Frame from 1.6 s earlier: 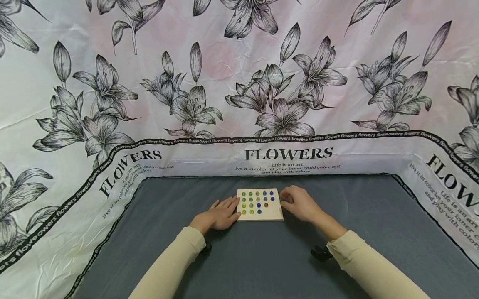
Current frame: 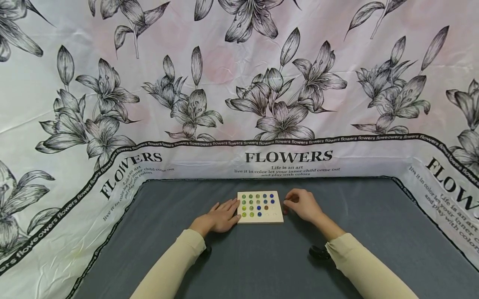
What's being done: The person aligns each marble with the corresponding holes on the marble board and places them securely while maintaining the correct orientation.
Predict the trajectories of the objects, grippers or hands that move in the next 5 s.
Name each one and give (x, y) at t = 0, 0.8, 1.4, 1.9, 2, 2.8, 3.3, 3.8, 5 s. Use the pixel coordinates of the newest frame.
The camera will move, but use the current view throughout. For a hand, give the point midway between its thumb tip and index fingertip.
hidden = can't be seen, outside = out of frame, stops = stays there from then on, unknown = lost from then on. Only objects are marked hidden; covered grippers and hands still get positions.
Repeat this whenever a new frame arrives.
red glass marble: (284, 201) (278, 205) (270, 211) stops
right hand: (288, 200) (280, 206) (271, 212) (269, 214) (269, 214) (283, 209) (289, 204) stops

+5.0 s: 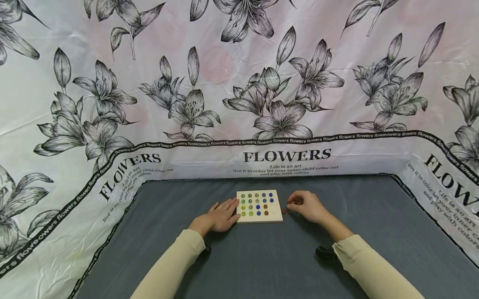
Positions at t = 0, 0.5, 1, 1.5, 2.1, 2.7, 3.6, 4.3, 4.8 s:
red glass marble: (286, 207) (283, 204) (276, 204) (273, 205) stops
right hand: (290, 203) (286, 203) (279, 204) (275, 206) (277, 205) (285, 203) (286, 209) (285, 210) (282, 209)

